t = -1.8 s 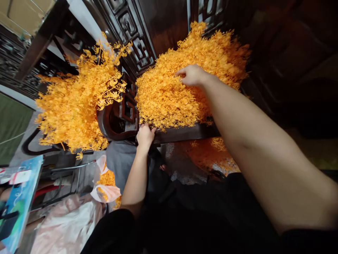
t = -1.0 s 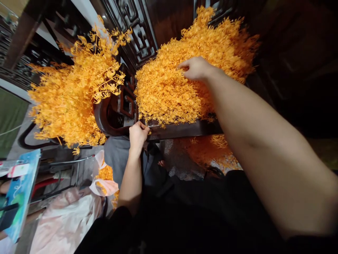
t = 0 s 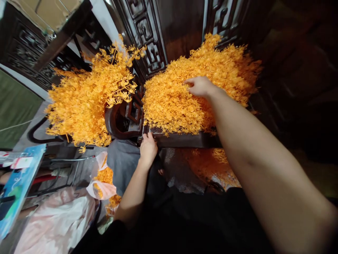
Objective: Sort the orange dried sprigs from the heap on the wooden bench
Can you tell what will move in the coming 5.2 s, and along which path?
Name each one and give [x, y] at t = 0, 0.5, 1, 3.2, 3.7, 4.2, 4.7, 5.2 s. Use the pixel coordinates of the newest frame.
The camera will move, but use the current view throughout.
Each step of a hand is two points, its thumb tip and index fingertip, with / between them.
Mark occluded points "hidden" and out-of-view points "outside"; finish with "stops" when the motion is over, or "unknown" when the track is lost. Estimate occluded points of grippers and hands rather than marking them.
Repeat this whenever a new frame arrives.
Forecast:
left hand: [157, 142]/[155, 136] [159, 124]/[158, 123] [156, 124]/[156, 123] [173, 133]/[170, 124] [146, 180]/[143, 160] [108, 195]/[110, 179] [107, 205]/[110, 191] [104, 221]/[109, 203]
right hand: [190, 91]/[184, 83] [184, 101]/[179, 84] [185, 80]/[183, 65] [204, 84]/[204, 84] unknown

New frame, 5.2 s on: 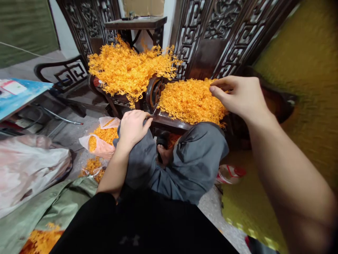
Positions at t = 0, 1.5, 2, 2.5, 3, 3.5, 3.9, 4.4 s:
orange dried sprig: hidden hidden hidden outside [223, 105] [225, 118] [224, 121] [214, 132]
left hand: [152, 118]/[151, 117] [143, 62]/[148, 61] [133, 59]/[131, 59] outside [230, 96]/[232, 91] [208, 111]/[212, 113] [207, 113]/[209, 116] [211, 108]/[215, 112]
right hand: [213, 89]/[211, 87] [206, 119]/[204, 118] [185, 109]/[182, 110] [193, 108]/[189, 107] [229, 105]/[226, 95] [231, 121]/[226, 121] [225, 123]/[230, 123] [218, 121]/[217, 122]

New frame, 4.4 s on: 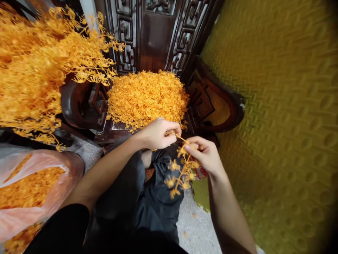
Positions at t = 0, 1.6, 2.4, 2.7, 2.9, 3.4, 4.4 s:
orange dried sprig: [182, 169] [186, 166] [183, 172] [184, 176] [185, 173] [180, 164] [174, 218]
left hand: [172, 136]/[178, 140] [208, 153]/[192, 166] [205, 154]/[203, 159] [199, 165]/[208, 166] [208, 145]/[204, 150] [194, 123]/[188, 134] [179, 231]/[173, 196]
right hand: [182, 146]/[180, 144] [190, 156]/[185, 144] [178, 157]/[177, 158] [177, 163]/[177, 164] [176, 167]/[177, 168] [174, 161]/[170, 159] unknown

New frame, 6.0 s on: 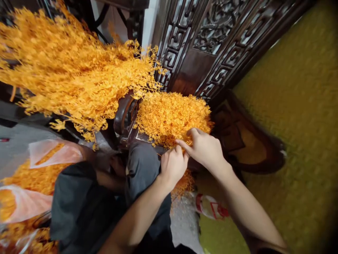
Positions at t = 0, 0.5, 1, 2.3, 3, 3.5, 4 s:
orange dried sprig: [182, 141] [172, 129] [167, 131] [168, 121] [168, 120] [167, 120] [172, 123]
left hand: [184, 153]/[180, 152] [179, 136]/[179, 142] [172, 136]/[173, 141] [169, 124]/[166, 131] [169, 124]/[165, 131] [168, 124]/[165, 130] [172, 127]/[168, 133]
right hand: [177, 139]/[188, 136] [173, 107]/[184, 118] [189, 88]/[195, 101] [205, 97]/[205, 94] [203, 103]/[205, 102] [196, 112]/[199, 107] [178, 121]/[177, 107]

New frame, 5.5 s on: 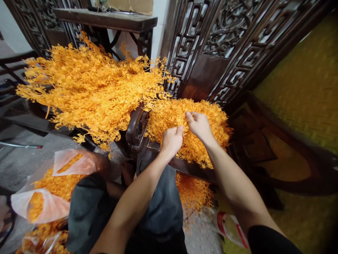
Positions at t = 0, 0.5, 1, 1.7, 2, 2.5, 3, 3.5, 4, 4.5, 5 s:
orange dried sprig: [181, 125] [177, 123] [174, 127] [176, 129] [178, 128] [178, 127] [169, 131] [173, 127] [174, 129] [172, 127] [175, 130]
left hand: [181, 125]/[180, 137] [176, 122]/[178, 132] [176, 130]/[172, 140] [180, 126]/[171, 136] [183, 127]/[174, 138] [179, 126]/[170, 138] [171, 130]/[169, 136] [169, 130]/[170, 134] [173, 131]/[171, 134] [170, 130]/[167, 132] [176, 136]/[170, 138]
right hand: [185, 111]/[191, 122] [182, 106]/[183, 116] [213, 90]/[210, 103] [213, 102]/[212, 98] [189, 119]/[189, 119] [204, 110]/[203, 110] [213, 100]/[211, 109] [194, 110]/[192, 119] [184, 119]/[181, 126] [184, 122]/[179, 122] [196, 112]/[196, 122]

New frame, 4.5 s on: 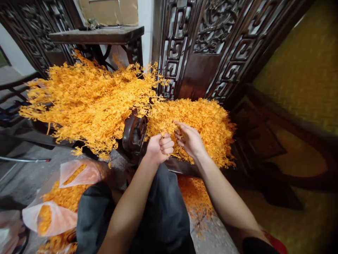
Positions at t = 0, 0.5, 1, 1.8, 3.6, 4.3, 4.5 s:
left hand: [167, 133]/[163, 136] [173, 139]/[167, 141] [173, 137]/[167, 139] [174, 141]/[168, 142] [177, 131]/[172, 140] [173, 133]/[170, 143] [175, 134]/[173, 143]
right hand: [179, 125]/[175, 124] [191, 112]/[192, 123] unknown

